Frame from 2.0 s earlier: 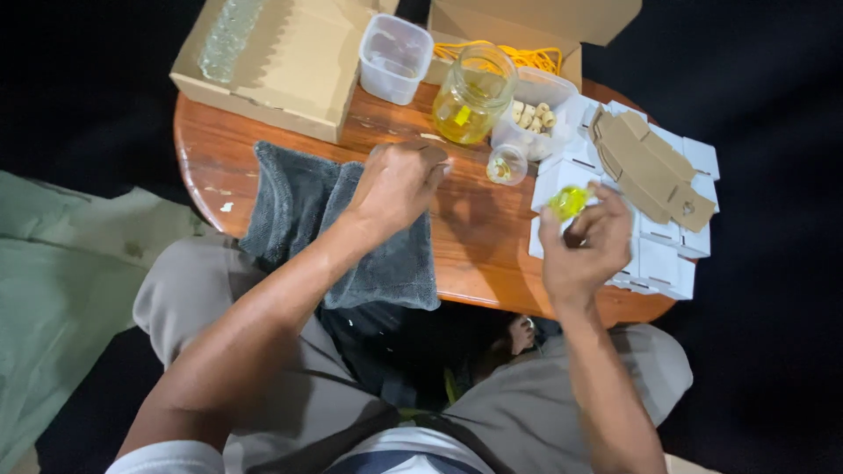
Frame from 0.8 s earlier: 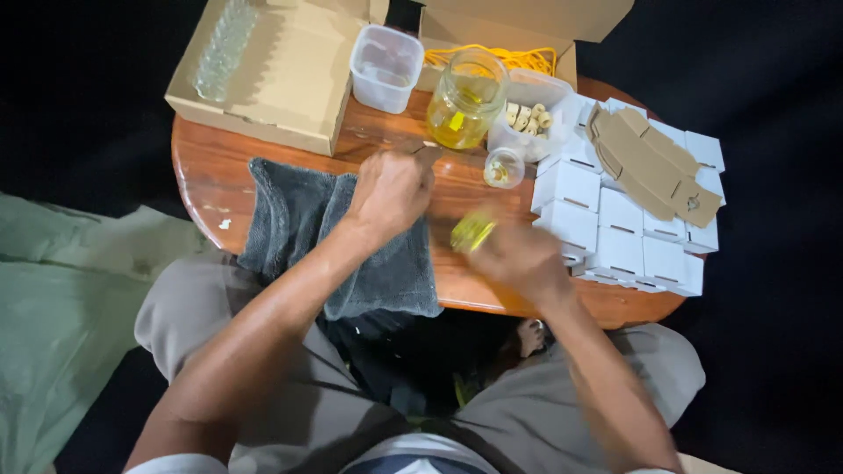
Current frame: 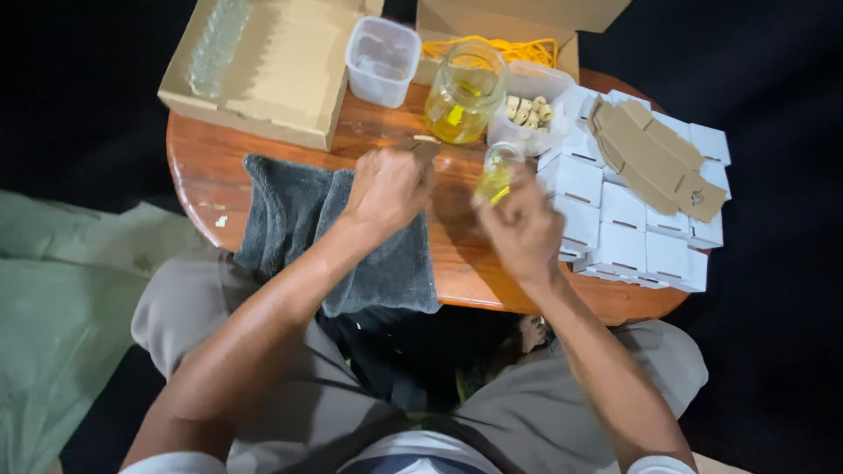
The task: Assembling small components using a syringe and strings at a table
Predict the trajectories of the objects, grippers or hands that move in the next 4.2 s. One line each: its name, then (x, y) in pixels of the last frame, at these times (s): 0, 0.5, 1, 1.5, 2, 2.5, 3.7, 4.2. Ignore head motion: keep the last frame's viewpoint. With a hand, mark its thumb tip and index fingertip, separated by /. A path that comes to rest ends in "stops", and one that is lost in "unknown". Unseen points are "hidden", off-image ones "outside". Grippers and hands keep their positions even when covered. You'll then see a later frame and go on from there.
small glass bottle of yellow liquid: (495, 186) (497, 186) (450, 222) (479, 177) (455, 178) (446, 165) stops
left hand: (431, 167)/(427, 174) (429, 165)/(430, 168) (433, 164)/(424, 178) (429, 165)/(421, 179) (461, 191)/(456, 169) (440, 185)/(449, 149) (440, 175)/(444, 152) (430, 151)/(438, 131)
right hand: (469, 215)/(482, 212) (470, 211)/(493, 184) (449, 224)/(462, 210) (464, 205)/(477, 174) (497, 187)/(510, 166) (642, 137)/(660, 98) (570, 109)/(555, 109) (550, 113)/(556, 111)

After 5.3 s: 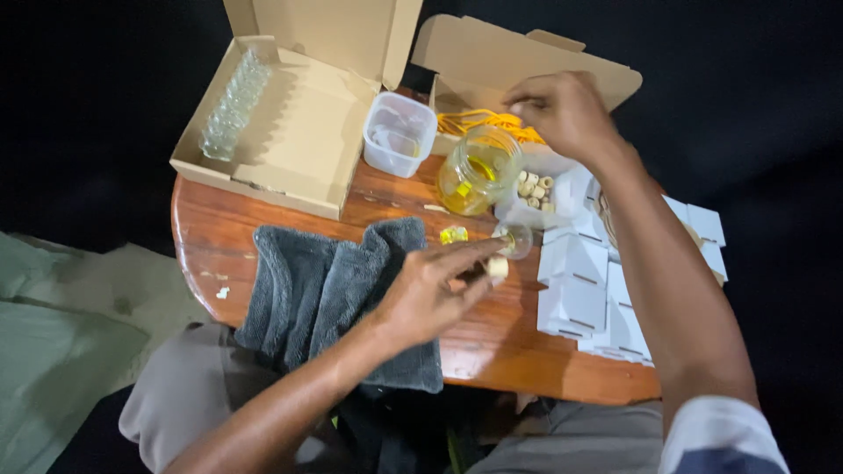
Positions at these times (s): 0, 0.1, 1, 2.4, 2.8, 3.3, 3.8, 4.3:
wooden bottle cap: (497, 267) (496, 267) (462, 225) (487, 292) (488, 299) stops
short orange cord: hidden hidden (570, 22) (518, 401) (528, 388) (530, 392) (527, 391) (523, 388)
left hand: (498, 277)/(509, 249) (498, 280)/(511, 253) (468, 236)/(469, 216) (485, 290)/(490, 276) (488, 293)/(491, 291) (492, 294)/(494, 302) stops
right hand: (512, 109)/(506, 105) (493, 110)/(480, 101) (590, 38)/(580, 24) (528, 311)/(525, 310) (530, 316)/(529, 318) (529, 317)/(528, 319) (526, 317)/(526, 317) (521, 315)/(521, 315)

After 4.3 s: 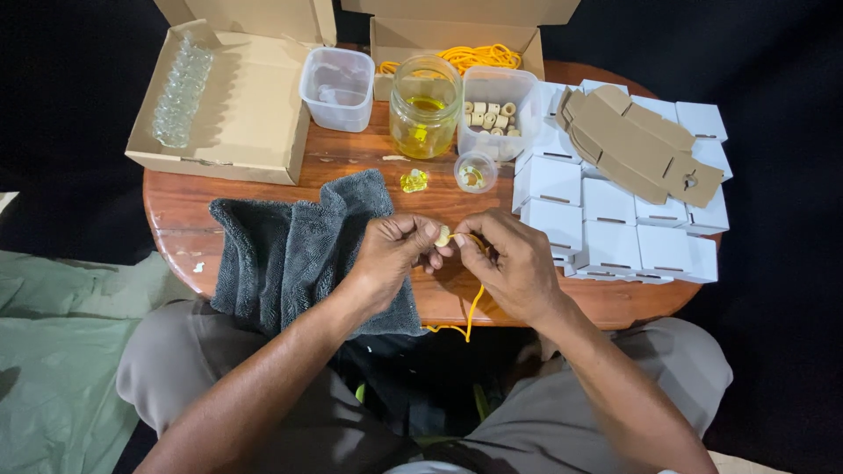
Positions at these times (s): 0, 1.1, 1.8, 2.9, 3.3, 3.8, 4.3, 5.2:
short orange cord: (473, 307) (466, 276) (473, 278) (476, 299) (462, 284) (446, 280) (447, 283) (454, 282)
left hand: (442, 222)/(447, 234) (442, 241)/(450, 210) (443, 236)/(449, 216) (448, 250)/(449, 227) (442, 249)/(441, 228) (440, 240)/(444, 228) (424, 233)/(435, 243) (437, 239)/(448, 238)
right hand: (462, 233)/(462, 234) (458, 228)/(459, 214) (467, 235)/(464, 222) (465, 240)/(468, 239) (459, 237)/(454, 236) (455, 242)/(453, 234) (458, 244)/(455, 244) (465, 238)/(461, 235)

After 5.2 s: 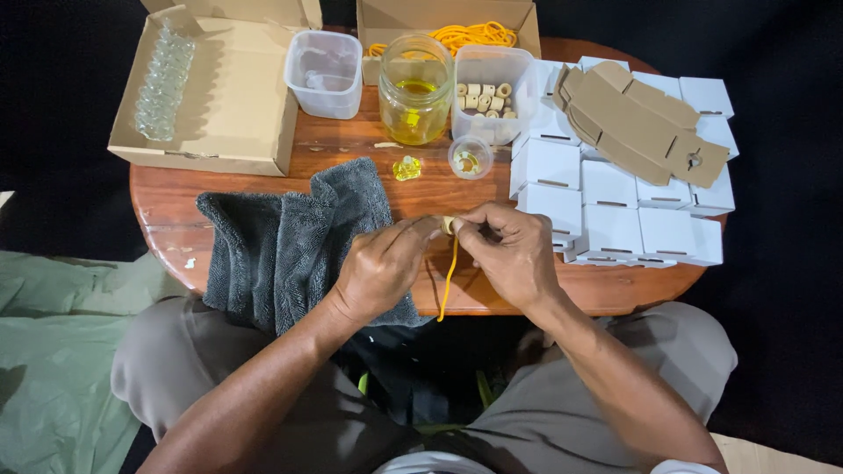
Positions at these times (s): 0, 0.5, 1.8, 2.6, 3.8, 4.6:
wooden bottle cap: (449, 225) (446, 221) (464, 215) hidden hidden hidden
short orange cord: (450, 271) (450, 270) (433, 225) (440, 223) (424, 220) (415, 219)
left hand: (431, 228)/(443, 227) (423, 227)/(424, 228) (410, 256)/(420, 257) (430, 218)/(428, 210) (414, 200)/(408, 193) (384, 191)/(391, 185)
right hand: (461, 226)/(458, 223) (448, 236)/(441, 205) (468, 229)/(456, 203) (460, 234)/(447, 235) (430, 241)/(409, 247) (434, 245)/(419, 253)

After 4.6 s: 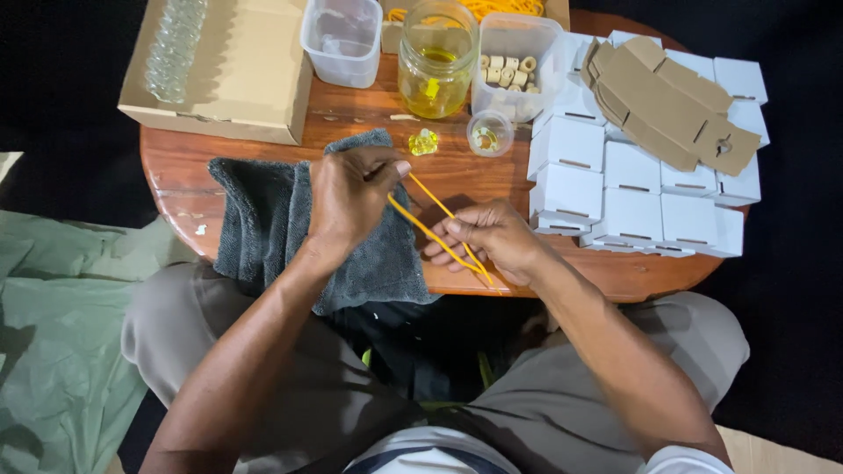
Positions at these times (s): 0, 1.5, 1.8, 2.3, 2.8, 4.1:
wooden bottle cap: hidden hidden (393, 159) (458, 207) (478, 187) (485, 183)
short orange cord: (429, 195) (428, 187) (445, 197) (470, 197) (498, 197) (500, 190)
left hand: (400, 164)/(407, 157) (369, 135)/(372, 135) (388, 145)/(395, 146) (452, 196)/(459, 178) (434, 159)/(418, 131) (428, 153)/(419, 124)
right hand: (447, 222)/(431, 230) (479, 219)/(488, 236) (499, 229)/(503, 234) (446, 217)/(447, 188) (470, 197)/(468, 175) (485, 190)/(488, 171)

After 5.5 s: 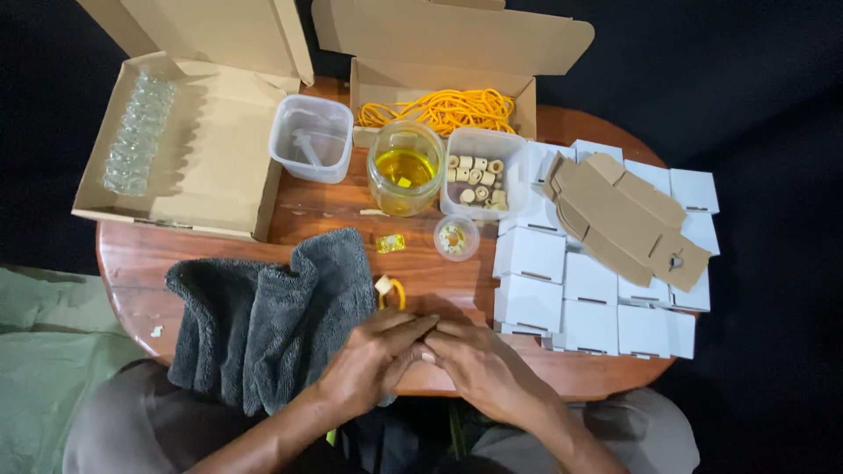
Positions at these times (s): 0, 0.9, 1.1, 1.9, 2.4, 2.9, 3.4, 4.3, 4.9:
short orange cord: (399, 294) (424, 314) (414, 324) (429, 324) (430, 326) (432, 318) (431, 313) (408, 339) (406, 341)
small wooden bead: hidden hidden hidden hidden hidden hidden hidden (446, 282) (430, 297)
left hand: (427, 351)/(437, 321) (414, 315)/(421, 312) (414, 315)/(419, 312) (422, 331)/(430, 329) (426, 329)/(430, 334) (423, 326)/(433, 317) (423, 324)/(433, 315) (418, 311)/(428, 299) (418, 310)/(425, 293)
right hand: (422, 355)/(423, 355) (445, 314)/(440, 311) (441, 320)/(428, 312) (478, 297)/(462, 292) (517, 176)/(515, 191) (504, 174)/(515, 184) (506, 177)/(518, 178) (453, 289)/(444, 268) (433, 297)/(425, 289)

